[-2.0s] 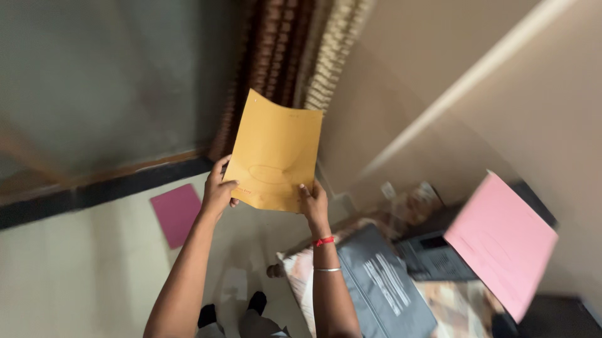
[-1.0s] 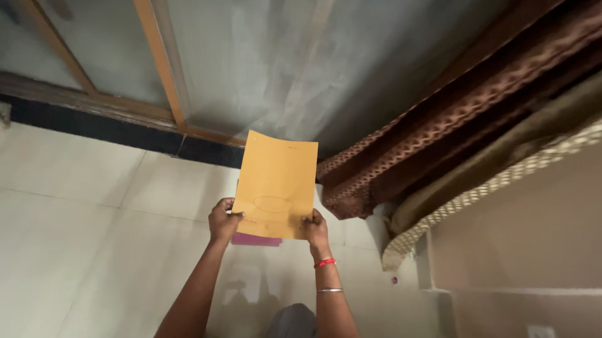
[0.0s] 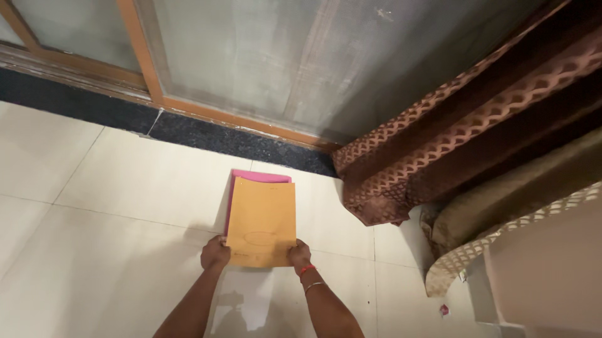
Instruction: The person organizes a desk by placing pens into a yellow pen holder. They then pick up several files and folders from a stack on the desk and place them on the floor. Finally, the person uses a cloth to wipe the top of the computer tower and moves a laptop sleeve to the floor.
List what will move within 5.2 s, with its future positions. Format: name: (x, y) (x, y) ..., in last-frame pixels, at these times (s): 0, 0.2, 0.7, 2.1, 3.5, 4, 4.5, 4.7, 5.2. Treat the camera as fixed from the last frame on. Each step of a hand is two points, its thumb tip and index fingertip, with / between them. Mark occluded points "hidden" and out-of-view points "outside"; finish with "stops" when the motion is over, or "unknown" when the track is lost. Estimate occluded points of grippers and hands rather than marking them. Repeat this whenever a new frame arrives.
yellow paper folder: (262, 223) (260, 218) (253, 221) (245, 269) stops
left hand: (226, 247)/(226, 238) (226, 243)/(226, 234) (217, 244)/(208, 230) (526, 253)/(509, 205) outside outside outside outside outside
right hand: (289, 244)/(289, 239) (287, 240)/(286, 235) (287, 244)/(290, 237) outside unknown

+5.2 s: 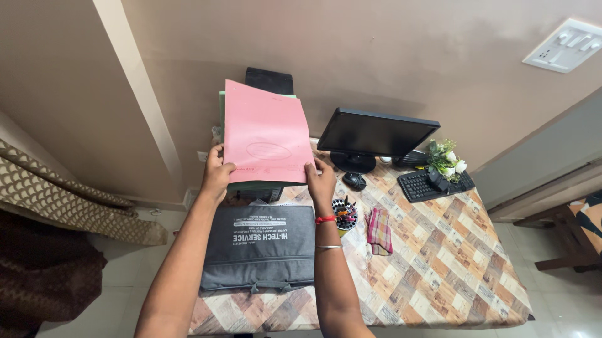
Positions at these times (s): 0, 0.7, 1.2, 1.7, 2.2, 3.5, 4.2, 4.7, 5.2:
light pink paper folder: (267, 134) (260, 150) (238, 163) (114, 205) outside outside outside outside outside
left hand: (234, 165)/(228, 145) (228, 180)/(214, 151) (206, 200)/(192, 161) (107, 264)/(64, 227) outside outside outside outside outside
right hand: (309, 163)/(313, 157) (303, 178)/(304, 170) (285, 189)/(286, 172) (196, 203)/(189, 190) (87, 287)/(68, 281) outside outside outside outside

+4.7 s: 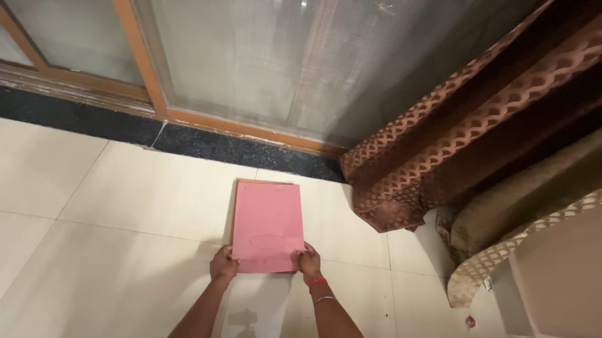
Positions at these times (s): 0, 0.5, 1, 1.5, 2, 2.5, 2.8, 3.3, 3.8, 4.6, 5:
light pink paper folder: (268, 226) (268, 226) (264, 223) (290, 320) stops
left hand: (239, 258)/(235, 250) (239, 257)/(234, 252) (229, 259)/(229, 248) (231, 262)/(221, 253) (215, 229)/(192, 211) (330, 176)/(307, 143) (516, 220)/(477, 176) outside unknown
right hand: (301, 249)/(296, 237) (298, 257)/(296, 243) (298, 256)/(294, 247) (307, 254)/(311, 247) (310, 227)/(312, 216) (456, 217)/(453, 199) outside unknown

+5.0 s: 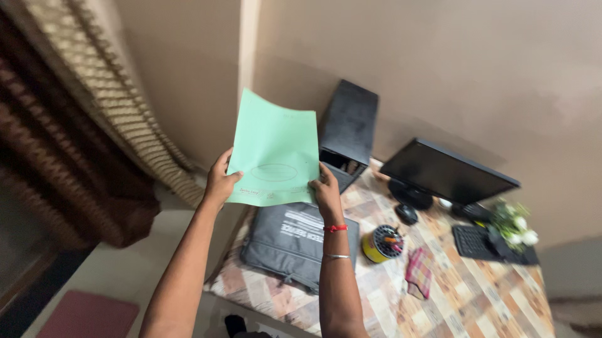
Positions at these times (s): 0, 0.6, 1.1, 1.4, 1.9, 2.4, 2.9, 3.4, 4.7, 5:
mint green paper folder: (275, 154) (122, 185) (4, 303) outside (32, 322) (62, 322) (62, 322) (65, 324) outside outside
left hand: (241, 173)/(235, 150) (113, 233)/(88, 220) outside outside outside outside outside outside (5, 303)/outside (53, 259)/(13, 255)
right hand: (311, 183)/(313, 161) (193, 188)/(190, 176) (104, 273)/(96, 266) (77, 297)/(70, 292) (92, 295)/(86, 290) (105, 298)/(100, 296) (105, 300)/(98, 296) (114, 293)/(115, 284) (79, 242)/(77, 230) (120, 218)/(118, 207)

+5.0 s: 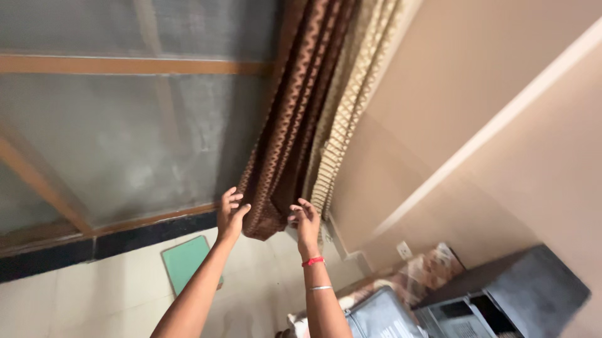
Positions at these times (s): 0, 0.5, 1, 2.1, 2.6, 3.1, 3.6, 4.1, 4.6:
left hand: (249, 206)/(234, 189) (302, 213)/(294, 194) (343, 240)/(341, 219) (437, 328)/(437, 303) outside/(462, 326) outside outside outside outside
right hand: (298, 209)/(299, 201) (354, 230)/(356, 220) (396, 278)/(401, 269) outside outside outside outside outside outside

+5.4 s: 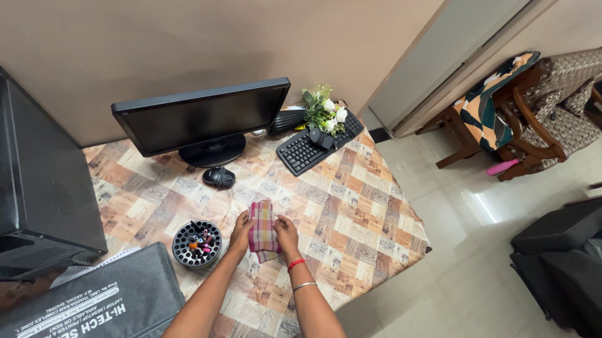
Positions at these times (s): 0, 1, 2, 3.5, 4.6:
pink checked cloth: (262, 229) (262, 221) (189, 220) outside outside
left hand: (254, 216)/(248, 208) (266, 219)/(261, 210) (197, 220)/(193, 196) outside outside
right hand: (275, 222)/(277, 213) (270, 215)/(266, 213) (194, 208)/(192, 203) outside outside

